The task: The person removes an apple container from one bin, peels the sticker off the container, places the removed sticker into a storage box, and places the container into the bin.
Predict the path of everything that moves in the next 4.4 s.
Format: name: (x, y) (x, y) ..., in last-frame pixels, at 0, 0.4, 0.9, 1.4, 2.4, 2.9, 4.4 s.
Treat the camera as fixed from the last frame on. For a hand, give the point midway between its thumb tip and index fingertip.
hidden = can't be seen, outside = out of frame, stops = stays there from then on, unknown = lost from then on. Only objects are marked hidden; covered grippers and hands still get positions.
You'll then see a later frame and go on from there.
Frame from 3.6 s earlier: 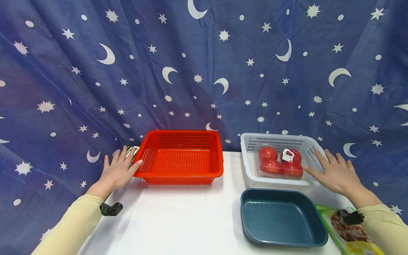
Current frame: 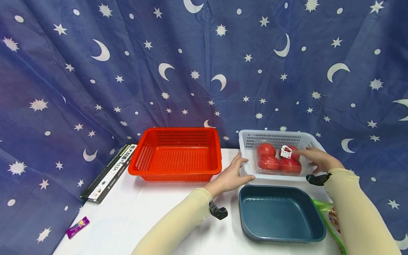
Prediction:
clear plastic container of four red apples: (279, 159) (279, 159) (279, 159) (279, 158) (276, 155) (275, 154) (281, 149)
white fruit label sticker: (286, 152) (286, 152) (286, 152) (286, 151) (280, 147) (278, 146) (286, 141)

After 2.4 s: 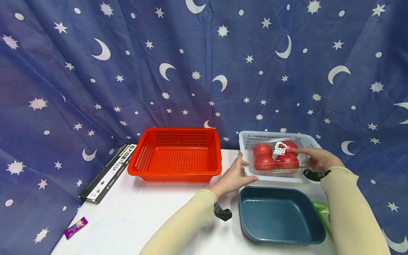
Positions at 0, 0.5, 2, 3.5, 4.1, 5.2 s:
clear plastic container of four red apples: (276, 157) (276, 155) (281, 151) (283, 146) (279, 146) (258, 155)
white fruit label sticker: (280, 149) (279, 148) (286, 143) (291, 137) (287, 137) (266, 145)
left hand: (252, 172) (252, 172) (253, 172) (253, 169) (248, 160) (226, 150)
right hand: (298, 151) (296, 150) (303, 145) (308, 141) (303, 141) (283, 146)

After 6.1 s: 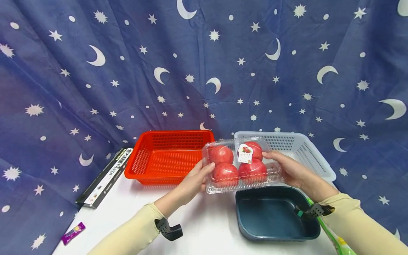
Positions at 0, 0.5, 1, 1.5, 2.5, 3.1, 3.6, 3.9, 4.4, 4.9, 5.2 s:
clear plastic container of four red apples: (238, 166) (226, 177) (211, 188) (199, 200) (188, 214) (184, 214) (181, 215) stops
white fruit label sticker: (245, 154) (234, 165) (219, 176) (206, 189) (194, 203) (190, 204) (187, 205) stops
left hand: (211, 161) (197, 171) (181, 182) (168, 194) (157, 209) (155, 207) (152, 210) (151, 209) (152, 209) (155, 220) (155, 218)
right hand: (262, 153) (250, 167) (236, 177) (225, 190) (212, 204) (207, 209) (205, 211) (205, 211) (205, 210) (209, 202) (211, 187)

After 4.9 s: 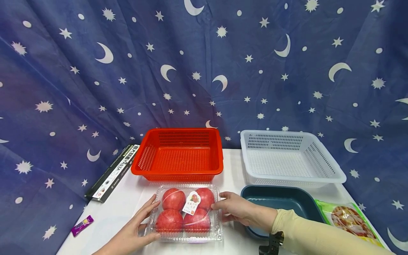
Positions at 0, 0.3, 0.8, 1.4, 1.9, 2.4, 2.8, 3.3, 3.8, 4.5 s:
right hand: (214, 201) (216, 186) (211, 181) (197, 189) (194, 193) stops

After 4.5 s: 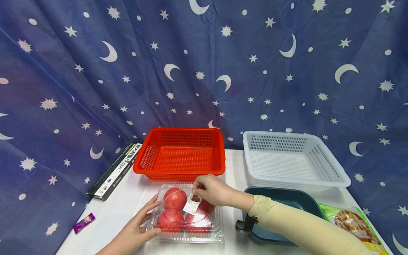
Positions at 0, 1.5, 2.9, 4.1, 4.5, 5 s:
white fruit label sticker: (193, 203) (203, 189) (260, 196) (267, 214) stops
right hand: (193, 193) (207, 177) (262, 185) (268, 205) stops

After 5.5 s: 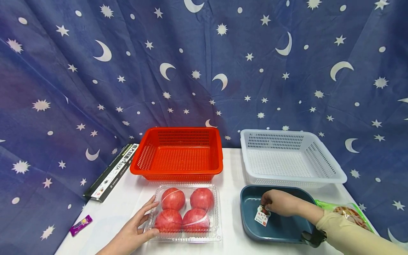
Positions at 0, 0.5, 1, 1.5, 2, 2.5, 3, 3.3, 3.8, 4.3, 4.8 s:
right hand: (263, 206) (265, 203) (261, 195) (245, 182) (227, 183) (213, 191) (210, 194) (213, 196) (209, 204) (208, 203) (207, 200)

